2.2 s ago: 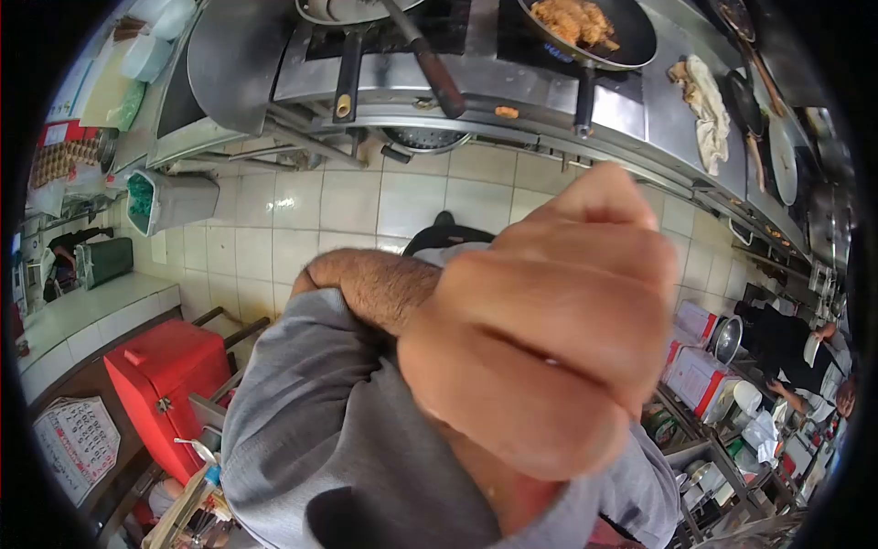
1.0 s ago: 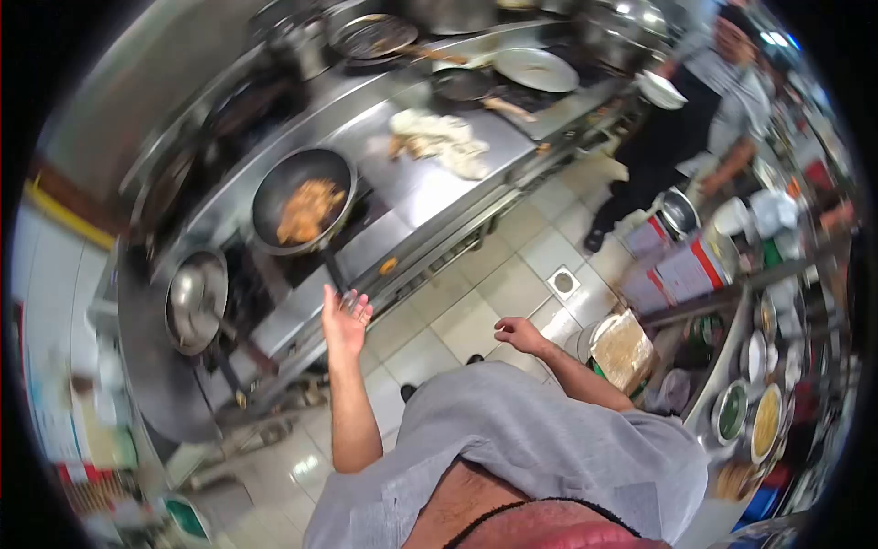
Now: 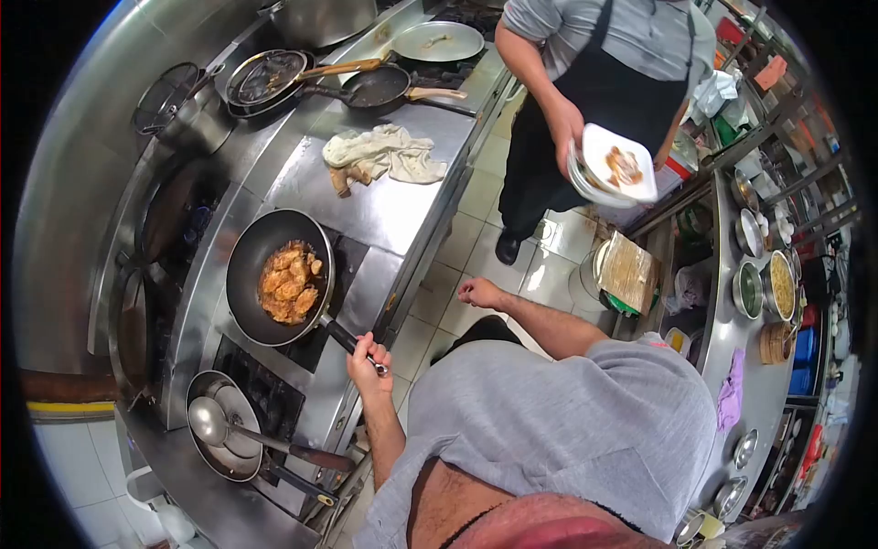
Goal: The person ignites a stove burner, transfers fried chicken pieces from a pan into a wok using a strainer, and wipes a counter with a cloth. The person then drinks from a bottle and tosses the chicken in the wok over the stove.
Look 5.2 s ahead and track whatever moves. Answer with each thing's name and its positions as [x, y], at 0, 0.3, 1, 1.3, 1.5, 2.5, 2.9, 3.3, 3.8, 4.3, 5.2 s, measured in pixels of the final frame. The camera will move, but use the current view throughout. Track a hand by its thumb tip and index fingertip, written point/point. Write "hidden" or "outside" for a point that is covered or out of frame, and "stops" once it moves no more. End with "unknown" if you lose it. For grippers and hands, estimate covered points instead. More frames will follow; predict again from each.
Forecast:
black wok with chicken pieces: [280, 277] [278, 274] [274, 268] [273, 268] [272, 265] [282, 278] [254, 273] [268, 290] [259, 278] [267, 286] [275, 281]
left hand: [367, 334]/[362, 341] [358, 334]/[356, 341] [351, 322]/[354, 331] [351, 323]/[352, 331] [353, 309]/[358, 322] [372, 306]/[370, 317] [363, 329]/[357, 338] [355, 334]/[355, 344] [352, 320]/[351, 331] [359, 320]/[359, 329] [368, 313]/[371, 324]
right hand: [460, 298]/[461, 296] [456, 288]/[455, 289] [558, 291]/[562, 292] [566, 332]/[570, 336] [553, 316]/[557, 321] [483, 267]/[484, 266] [485, 297]/[485, 293] [509, 329]/[510, 326] [537, 317]/[536, 313] [562, 312]/[561, 312] [544, 319]/[542, 314]

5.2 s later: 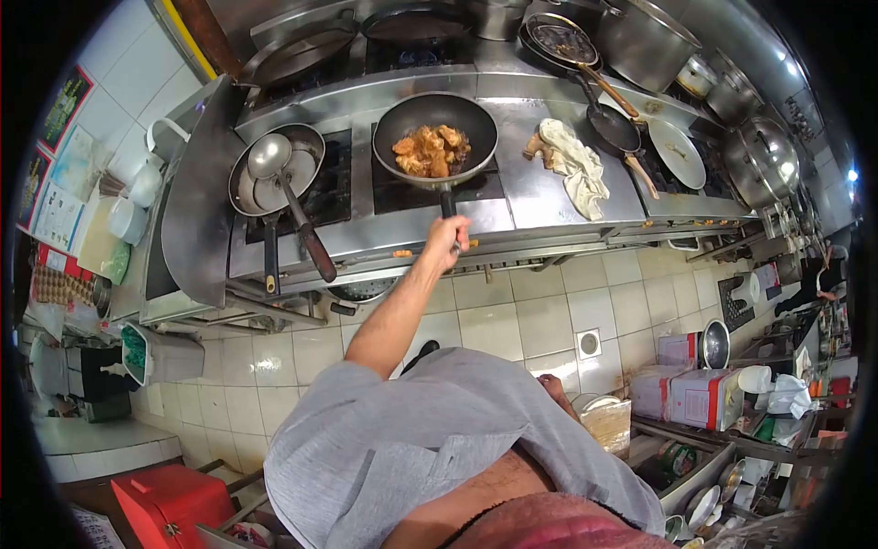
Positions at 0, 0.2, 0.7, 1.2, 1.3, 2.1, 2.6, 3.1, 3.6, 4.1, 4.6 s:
black wok with chicken pieces: [435, 140] [435, 150] [436, 160] [436, 156] [431, 134] [428, 157] [428, 163] [427, 160] [428, 169] [435, 160] [437, 164]
left hand: [468, 220]/[460, 228] [473, 228]/[467, 237] [477, 248]/[472, 256] [475, 244]/[470, 252] [455, 217]/[448, 223] [456, 255]/[448, 254] [471, 248]/[464, 256] [468, 250]/[460, 256] [461, 251]/[451, 257] [463, 259]/[453, 259] [478, 256]/[473, 264]

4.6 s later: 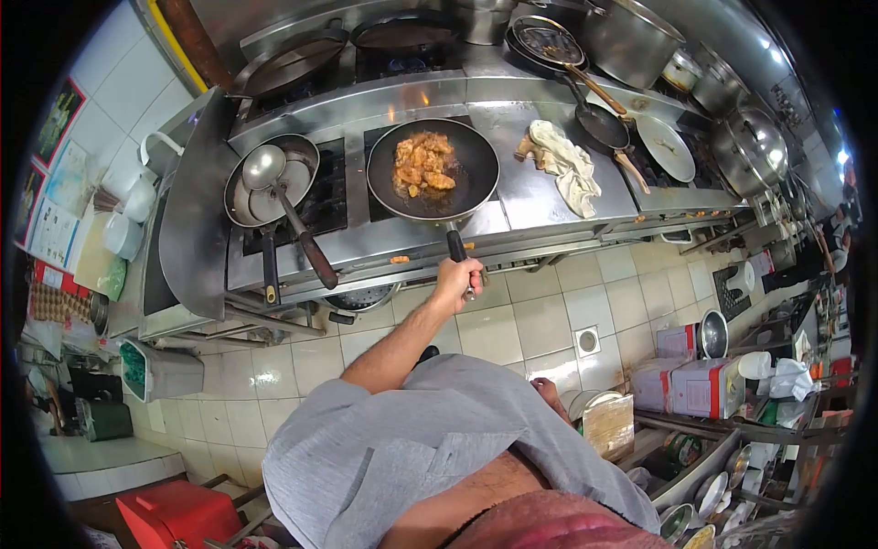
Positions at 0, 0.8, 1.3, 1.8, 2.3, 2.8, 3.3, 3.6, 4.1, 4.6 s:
black wok with chicken pieces: [432, 169] [423, 159] [417, 148] [412, 145] [413, 156] [414, 169] [428, 151] [425, 149] [424, 139] [428, 137]
left hand: [476, 257]/[471, 265] [454, 235]/[447, 241] [454, 254]/[446, 257] [447, 225]/[439, 233] [456, 235]/[450, 244] [450, 247]/[443, 251] [460, 256]/[451, 257] [456, 232]/[448, 235] [451, 226]/[447, 232] [441, 219]/[435, 221]
right hand: [531, 382]/[532, 379] [534, 376]/[536, 374] [535, 375]/[538, 372] [533, 378]/[535, 375] [532, 378]/[533, 375] [530, 379]/[531, 377] [530, 376]/[532, 375] [532, 380]/[535, 378] [536, 373]/[537, 370] [542, 359]/[542, 357]

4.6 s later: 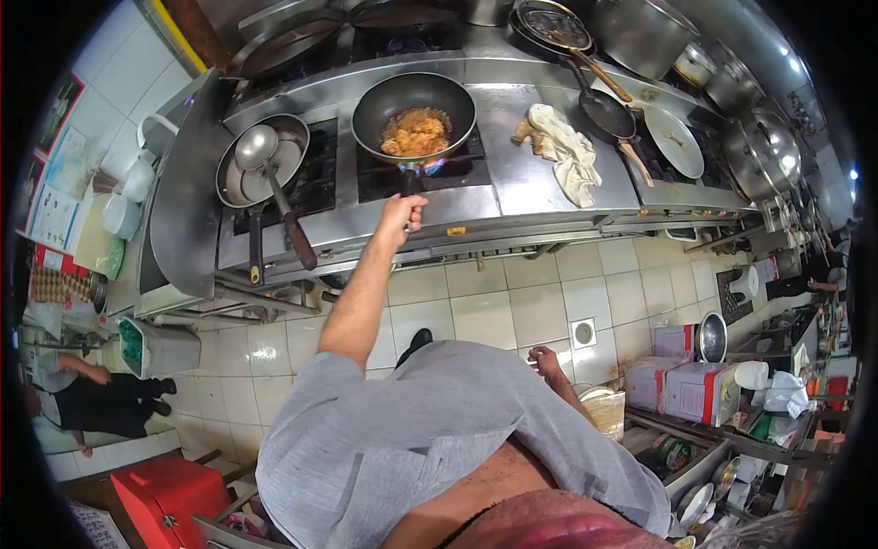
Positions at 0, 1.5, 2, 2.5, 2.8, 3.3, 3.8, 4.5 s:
stained white cloth: [562, 150] [531, 107] [561, 153] stops
left hand: [426, 203]/[419, 205] [453, 198]/[444, 202] [465, 201]/[461, 207] [476, 200]/[468, 210] [471, 201]/[464, 208] [484, 217]/[475, 217] [470, 199]/[462, 205] [459, 196]/[450, 206]
right hand: [529, 351]/[530, 349] [529, 116]/[517, 106] [543, 169]/[546, 153] [541, 180]/[546, 161] stops

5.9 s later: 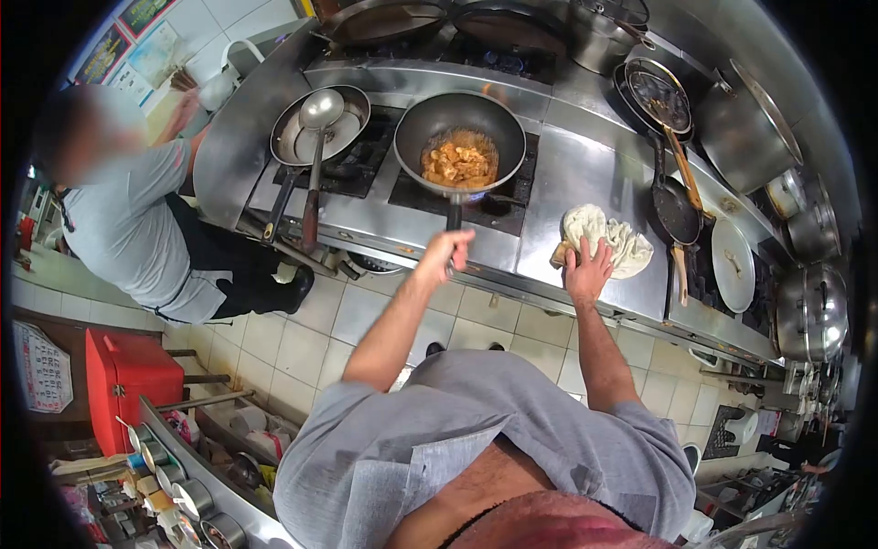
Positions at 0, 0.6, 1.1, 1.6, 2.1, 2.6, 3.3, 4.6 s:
black wok with chicken pieces: [460, 143] [467, 156] [468, 151] [453, 138] [455, 141] [462, 161] stops
left hand: [472, 234]/[460, 248] [489, 254]/[476, 262] [487, 279]/[476, 279] [470, 240]/[461, 241] [470, 244]/[461, 251] [488, 264]/[476, 269] [475, 248]/[463, 252] [487, 278]/[477, 278]

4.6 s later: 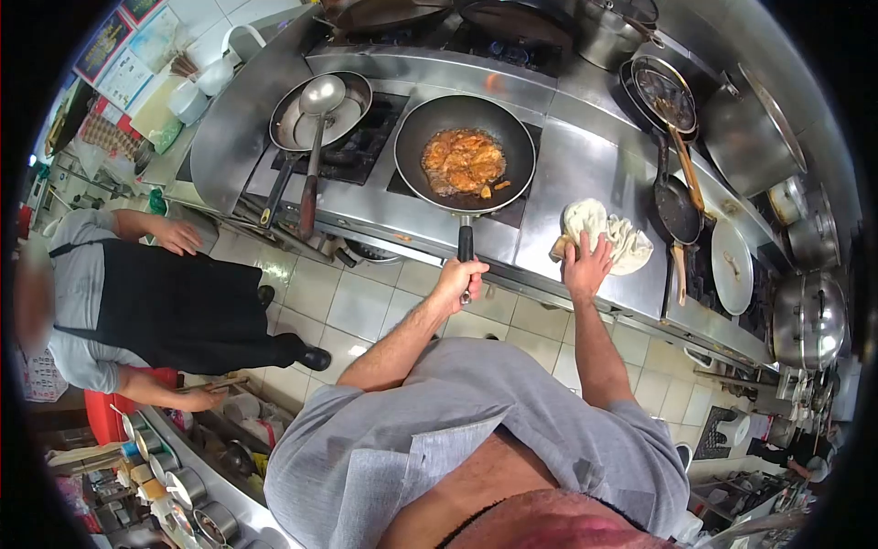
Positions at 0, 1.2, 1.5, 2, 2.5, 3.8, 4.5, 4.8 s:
black wok with chicken pieces: [465, 154] [475, 183] [476, 185] [476, 184] [476, 178] [473, 154] [481, 144] [481, 143]
small morsel of fried chicken: hidden hidden hidden [476, 173] hidden hidden [607, 217] [608, 228]
left hand: [486, 269]/[475, 268] [472, 261]/[467, 261] [456, 191]/[456, 187] [457, 188]/[457, 183] [593, 206]/[591, 200] [487, 248]/[480, 252] [480, 237]/[474, 240] [484, 238]/[476, 239]
right hand: [571, 247]/[586, 233] [494, 309]/[498, 288] [500, 310]/[505, 295] [507, 307]/[510, 289] [508, 299]/[509, 279] [585, 242]/[594, 233] [608, 223]/[606, 219] [609, 237]/[610, 231]

